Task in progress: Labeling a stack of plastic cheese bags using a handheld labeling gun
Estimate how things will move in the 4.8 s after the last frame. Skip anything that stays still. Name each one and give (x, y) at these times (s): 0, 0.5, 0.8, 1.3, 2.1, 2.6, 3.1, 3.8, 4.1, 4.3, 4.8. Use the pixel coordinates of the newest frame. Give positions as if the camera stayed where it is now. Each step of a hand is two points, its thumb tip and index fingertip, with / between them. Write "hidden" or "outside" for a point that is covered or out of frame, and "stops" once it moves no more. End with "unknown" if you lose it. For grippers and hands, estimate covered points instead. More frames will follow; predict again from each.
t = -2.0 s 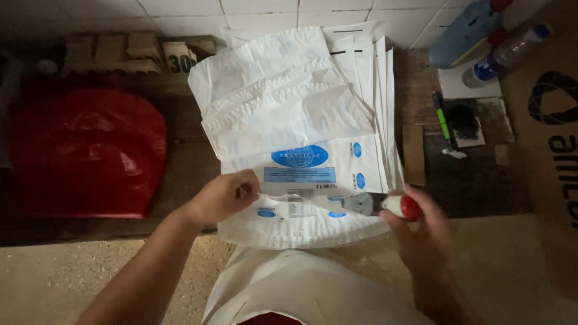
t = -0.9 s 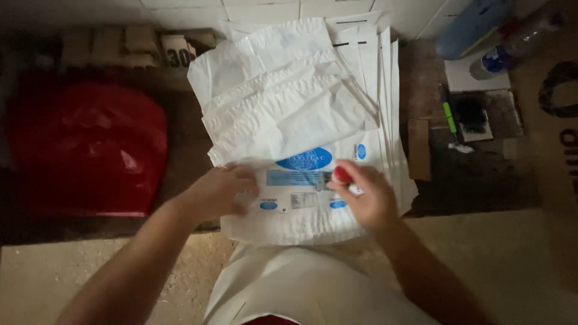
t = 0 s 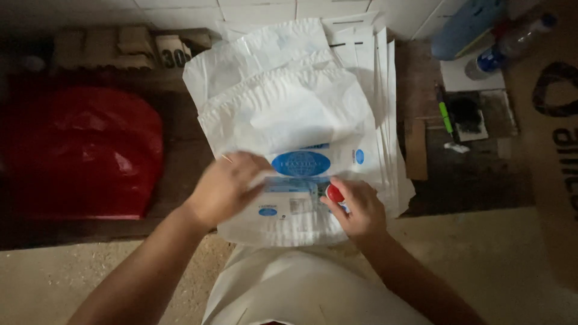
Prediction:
red-knobbed hand stamp: (331, 192) (470, 127) (496, 100) (484, 92) (342, 157) (400, 151) (369, 178) (335, 135) (362, 115) (388, 131) (333, 130)
white cheese bag with blue logo: (296, 188) (296, 188) (302, 182) (307, 179) (290, 110) (290, 110) hidden hidden hidden hidden hidden
white cheese bag with blue logo: hidden hidden hidden hidden (305, 176) (305, 177) (301, 119) (291, 103) (291, 103) (291, 103) hidden
white cheese bag with blue logo: hidden hidden hidden hidden hidden hidden (305, 166) (305, 166) (305, 166) (306, 154) (304, 114)
left hand: (262, 179)/(261, 167) (244, 224)/(259, 209) (247, 210)/(248, 207) (250, 174)/(245, 176) (252, 205)/(258, 185) (255, 188)/(258, 183) (236, 113)/(229, 104) (279, 174)/(283, 151) (278, 169)/(280, 155) (279, 151)/(282, 148) (285, 138)/(284, 121)
right hand: (324, 197)/(332, 178) (479, 130)/(503, 111) (504, 101)/(524, 81) (490, 94)/(505, 73) (335, 162)/(346, 141) (406, 156)/(430, 131) (369, 185)/(389, 162) (328, 140)/(339, 118) (359, 119)/(378, 95) (391, 134)/(413, 109) (328, 137)/(340, 115)

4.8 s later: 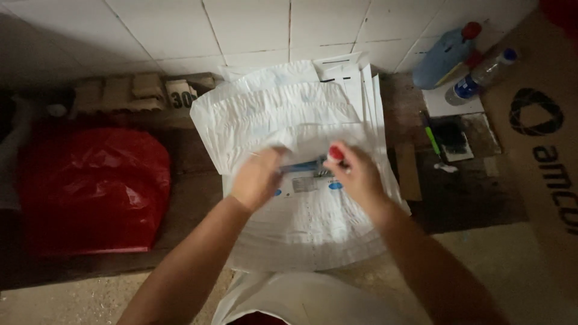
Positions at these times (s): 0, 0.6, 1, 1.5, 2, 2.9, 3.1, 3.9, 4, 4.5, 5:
red-knobbed hand stamp: (330, 160) (479, 120) (466, 119) (416, 139) (336, 164) (333, 171) (357, 156) (364, 160) (386, 156) (345, 192) (361, 168)
white cheese bag with blue logo: (305, 191) (312, 179) (317, 154) (307, 146) (309, 142) hidden hidden hidden hidden hidden hidden
white cheese bag with blue logo: hidden hidden hidden hidden hidden (307, 192) (305, 190) (300, 142) (300, 142) hidden hidden
white cheese bag with blue logo: hidden hidden hidden hidden hidden hidden hidden (309, 194) (308, 190) (309, 144) (297, 143)
left hand: (286, 169)/(285, 153) (289, 189)/(288, 189) (281, 163)/(276, 162) (291, 196)/(295, 157) (275, 206)/(282, 187) (283, 208)/(292, 192) (282, 203)/(279, 201) (282, 216)/(287, 197) (287, 203)/(284, 198) (267, 153)/(263, 144) (286, 217)/(290, 206)
right hand: (326, 166)/(335, 145) (485, 120)/(502, 102) (470, 120)/(481, 101) (424, 136)/(436, 119) (331, 172)/(338, 151) (327, 179)/(336, 156) (363, 157)/(375, 137) (369, 165)/(382, 144) (394, 162)/(410, 142) (344, 201)/(357, 179) (368, 169)/(378, 147)

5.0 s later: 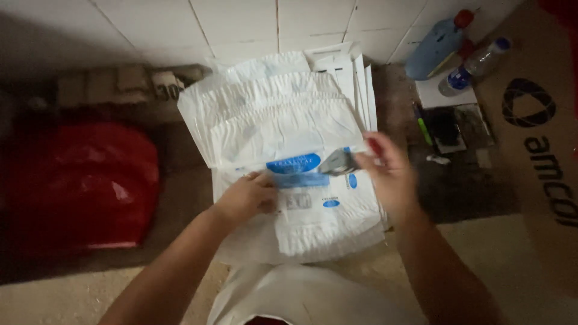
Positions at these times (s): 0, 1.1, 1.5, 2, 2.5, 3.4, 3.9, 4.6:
red-knobbed hand stamp: (350, 159) (326, 191) (421, 185) (487, 175) (467, 114) (354, 187) (338, 188) (334, 209)
white cheese bag with blue logo: hidden (300, 195) (295, 191) (305, 165) (285, 132) (285, 132) (285, 132) hidden
white cheese bag with blue logo: hidden hidden hidden (298, 199) (298, 199) (298, 199) (298, 199) (287, 144)
left hand: (275, 209)/(279, 197) (278, 200)/(283, 181) (276, 220)/(279, 212) (273, 162)/(270, 161) (293, 180)/(293, 157) (289, 237)/(290, 225) (271, 242)/(277, 228) (253, 169)/(261, 155)
right hand: (357, 160)/(368, 137) (317, 197)/(325, 176) (431, 185)/(450, 174) (502, 182)/(527, 169) (473, 114)/(483, 97) (367, 187)/(371, 161) (338, 196)/(347, 173) (330, 219)/(338, 198)

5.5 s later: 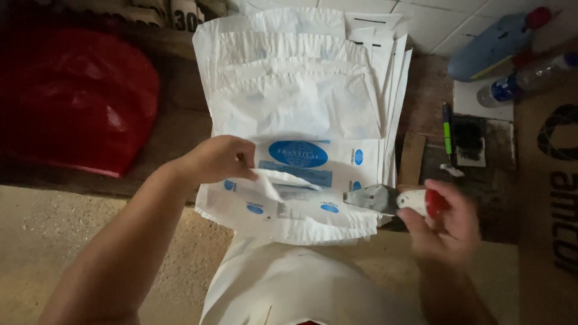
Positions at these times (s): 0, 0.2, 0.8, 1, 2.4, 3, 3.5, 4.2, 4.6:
red-knobbed hand stamp: (396, 200) (399, 201) (322, 190) (389, 154) (524, 129) (324, 202) (412, 185) (533, 147) (494, 121)
white cheese bag with blue logo: (296, 179) (295, 176) (298, 117) (297, 117) (297, 117) hidden hidden hidden hidden
white cheese bag with blue logo: hidden hidden (293, 183) (293, 183) (296, 183) (297, 121) (297, 121) hidden hidden
white cheese bag with blue logo: hidden hidden hidden hidden hidden (296, 190) (296, 190) (292, 118) (297, 108)
left hand: (254, 181)/(248, 172) (258, 190)/(239, 171) (259, 148)/(271, 119) (246, 237)/(265, 210) (256, 185)/(255, 186) (256, 228)/(273, 201) (235, 233)/(265, 199) (191, 82)/(199, 88) (249, 168)/(251, 148)
right hand: (405, 210)/(434, 185) (401, 210)/(430, 187) (314, 197)/(324, 177) (397, 161)/(415, 138) (536, 136)/(565, 122) (318, 209)/(326, 188) (426, 191)/(450, 168) (548, 156)/outside (504, 122)/(521, 105)

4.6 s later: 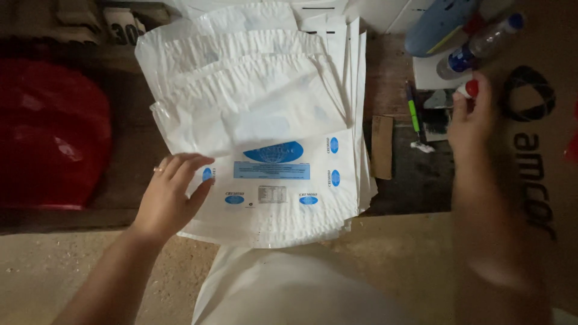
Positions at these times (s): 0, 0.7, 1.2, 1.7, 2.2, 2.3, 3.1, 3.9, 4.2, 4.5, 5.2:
red-knobbed hand stamp: (452, 95) (366, 148) (319, 167) (325, 195) (323, 164) (341, 158) (301, 164) (450, 96) (452, 90) (473, 79) (316, 157)
white cheese bag with blue logo: (271, 179) (271, 179) (271, 179) (270, 138) (256, 122) (256, 122) hidden hidden hidden hidden hidden
white cheese bag with blue logo: hidden hidden hidden hidden hidden hidden (270, 178) (271, 171) (273, 169) (272, 168) (267, 117)
left hand: (212, 180)/(211, 161) (240, 236)/(244, 211) (227, 216)/(233, 202) (206, 139)/(208, 135) (225, 229)/(235, 210) (220, 225)/(229, 210) (242, 199)/(250, 181) (222, 186)/(224, 185) (230, 178)/(233, 173) (232, 182)/(226, 180) (240, 204)/(252, 183)
right hand: (461, 95)/(474, 75) (374, 147)/(394, 122) (322, 176)/(334, 150) (330, 205)/(345, 176) (325, 169)/(337, 146) (348, 159)/(362, 137) (296, 171)/(305, 151) (456, 95)/(470, 74) (459, 92)/(472, 71) (491, 79)/(515, 61) (316, 162)/(326, 136)

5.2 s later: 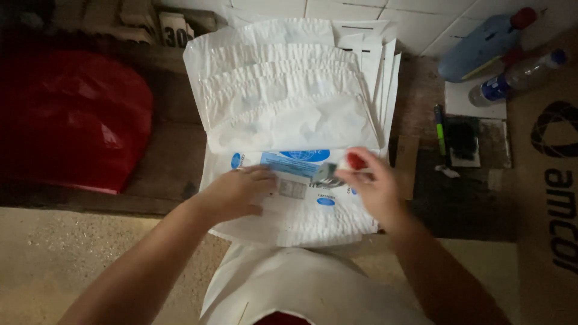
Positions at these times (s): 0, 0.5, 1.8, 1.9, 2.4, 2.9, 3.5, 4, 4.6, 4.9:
red-knobbed hand stamp: (340, 170) (348, 193) (495, 121) (489, 120) (484, 116) (422, 158) (362, 168) (450, 204) (332, 179) (322, 155)
white cheese bag with blue logo: (294, 181) (300, 139) (296, 125) (296, 125) (296, 125) hidden hidden hidden hidden hidden
white cheese bag with blue logo: hidden (289, 188) (293, 178) (293, 179) (301, 173) (300, 118) (298, 125) (298, 125) hidden hidden
white cheese bag with blue logo: hidden hidden hidden hidden hidden (299, 184) (299, 184) (299, 184) (310, 123) (304, 125)
left hand: (261, 207)/(275, 188) (243, 132)/(243, 133) (253, 205)/(243, 199) (251, 204)/(242, 198) (256, 183)/(250, 181) (238, 112)/(234, 106) (249, 214)/(259, 199) (252, 202)/(245, 191) (254, 121)/(252, 108) (267, 202)/(278, 182)
right hand: (340, 174)/(352, 151) (349, 203)/(368, 179) (506, 123)/(526, 103) (497, 122)/(514, 101) (491, 118)/(505, 97) (446, 149)/(464, 128) (366, 180)/(383, 154) (473, 219)/(490, 189) (323, 190)/(334, 167) (316, 163)/(326, 141)

